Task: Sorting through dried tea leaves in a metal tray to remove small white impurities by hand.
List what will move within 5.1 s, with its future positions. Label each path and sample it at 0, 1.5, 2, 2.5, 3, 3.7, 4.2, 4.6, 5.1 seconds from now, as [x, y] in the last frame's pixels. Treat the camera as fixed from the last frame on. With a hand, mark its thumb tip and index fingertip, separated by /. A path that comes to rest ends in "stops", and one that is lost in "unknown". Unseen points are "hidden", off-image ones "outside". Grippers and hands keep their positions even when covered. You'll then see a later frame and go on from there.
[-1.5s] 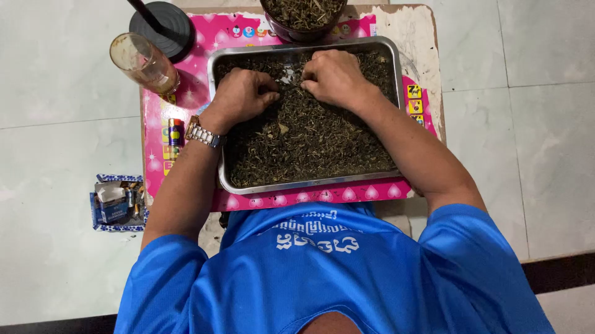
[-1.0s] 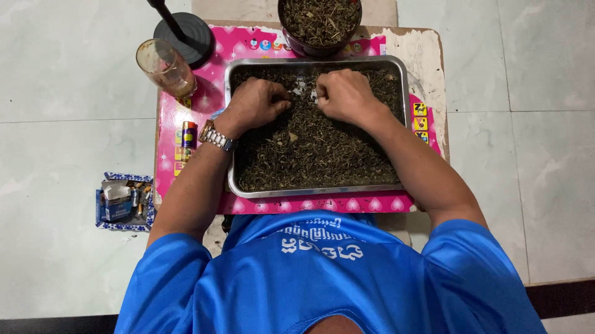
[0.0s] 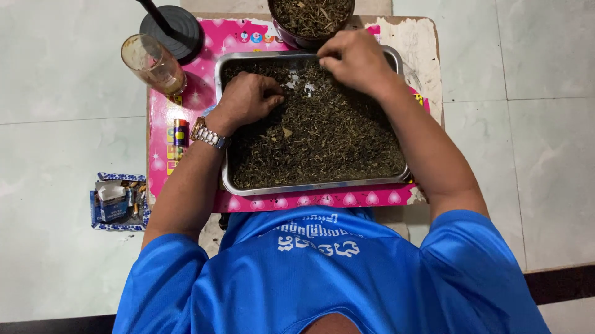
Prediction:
left hand: [279, 99]/[280, 95] [279, 99]/[280, 94] [279, 100]/[280, 95] [331, 119]/[325, 100] [324, 123]/[331, 116] [321, 123]/[328, 117] [325, 132]/[329, 117] [332, 121]/[331, 113] [325, 118]/[331, 113]
right hand: [322, 63]/[317, 56] [350, 56]/[346, 52] [363, 75]/[360, 85] [320, 110]/[309, 103] [309, 119]/[319, 112] [303, 118]/[328, 111] [299, 121]/[329, 111] [302, 120]/[327, 109] [311, 113]/[327, 108]

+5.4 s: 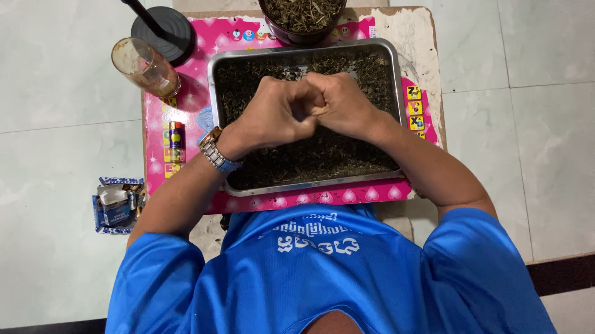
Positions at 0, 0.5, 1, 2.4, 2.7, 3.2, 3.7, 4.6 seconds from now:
left hand: [315, 116]/[324, 108] [292, 101]/[296, 86] [328, 86]/[316, 112] [326, 97]/[323, 117] [335, 95]/[313, 117] [299, 94]/[298, 105] [270, 112]/[266, 113] [288, 113]/[288, 110]
right hand: [302, 108]/[320, 103] [312, 42]/[313, 49] [307, 42]/[304, 47] [316, 44]/[313, 47] [315, 43]/[312, 47] outside [325, 58]/[325, 58] [312, 71]/[309, 66]

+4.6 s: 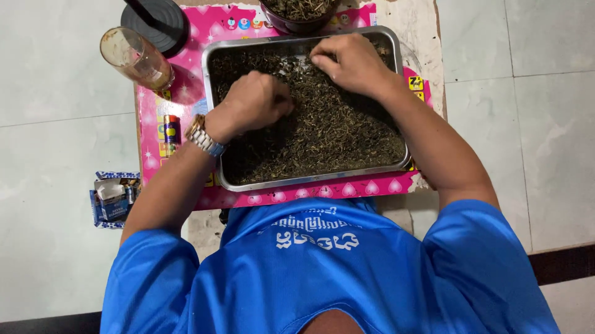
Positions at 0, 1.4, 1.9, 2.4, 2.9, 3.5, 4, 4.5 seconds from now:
left hand: [288, 108]/[288, 104] [290, 76]/[286, 70] [288, 76]/[287, 69] [304, 93]/[286, 79] [305, 95]/[290, 81] [290, 89]/[290, 82] [293, 74]/[291, 72] [291, 102]/[289, 98]
right hand: [313, 63]/[310, 58] [304, 80]/[301, 68] [307, 73]/[307, 69] [266, 302]/[254, 300] [296, 251]/[298, 236] [328, 94]/[331, 82] [320, 65]/[322, 65] [323, 57]/[316, 55]

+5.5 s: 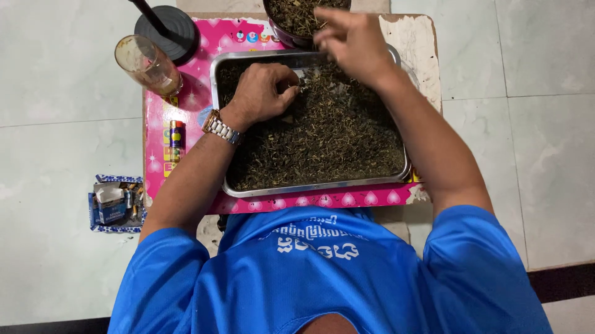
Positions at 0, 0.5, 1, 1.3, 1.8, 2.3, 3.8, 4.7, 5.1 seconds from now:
left hand: [294, 91]/[295, 84] [287, 90]/[293, 89] [295, 117]/[295, 109] [301, 64]/[293, 72] [284, 74]/[288, 62] [301, 113]/[307, 95] [294, 103]/[293, 93] [291, 91]/[287, 95] [281, 91]/[284, 86]

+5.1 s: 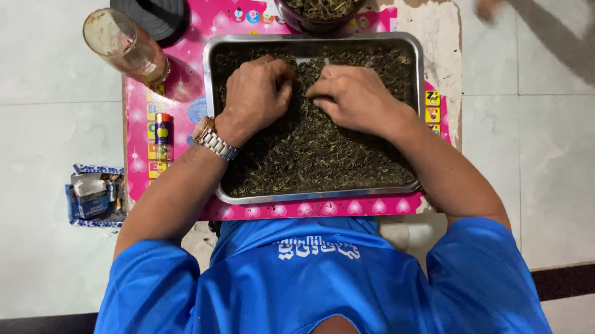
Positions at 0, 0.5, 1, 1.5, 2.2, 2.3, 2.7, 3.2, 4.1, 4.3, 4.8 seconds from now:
small dried tea stem: hidden hidden hidden hidden [306, 64] [308, 68] [302, 72] [300, 71] [299, 76] [300, 75] hidden
left hand: [285, 84]/[289, 78] [288, 86]/[287, 81] [290, 86]/[287, 83] [290, 87]/[290, 81] [298, 75]/[302, 63] [302, 77]/[304, 69] [298, 73]/[300, 70] [296, 76]/[297, 75] [294, 73]/[297, 70] [296, 74]/[299, 71] [289, 70]/[290, 65]
right hand: [317, 102]/[309, 92] [322, 113]/[323, 106] [324, 33]/[319, 24] [324, 60]/[311, 52] [312, 71]/[308, 58] [308, 75]/[303, 60] [302, 80]/[299, 70] [301, 76]/[302, 77] [303, 85]/[300, 79] [305, 77]/[301, 76] [343, 5]/outside

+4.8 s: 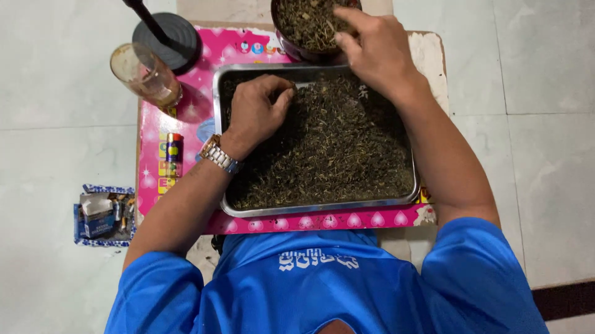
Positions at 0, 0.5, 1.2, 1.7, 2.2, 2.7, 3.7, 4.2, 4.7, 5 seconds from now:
left hand: [290, 92]/[292, 88] [288, 106]/[292, 101] [296, 113]/[294, 108] [298, 103]/[299, 102] [291, 108]/[291, 105] [289, 106]/[290, 106] [289, 112]/[291, 109] stops
right hand: [337, 37]/[334, 13] [323, 120]/[325, 114] [327, 120]/[326, 118] [334, 107]/[336, 104] [324, 121]/[326, 116] [326, 103]/[327, 101] [348, 88]/[350, 81] [350, 90]/[355, 91] [351, 95]/[350, 94] [346, 99]/[342, 94]

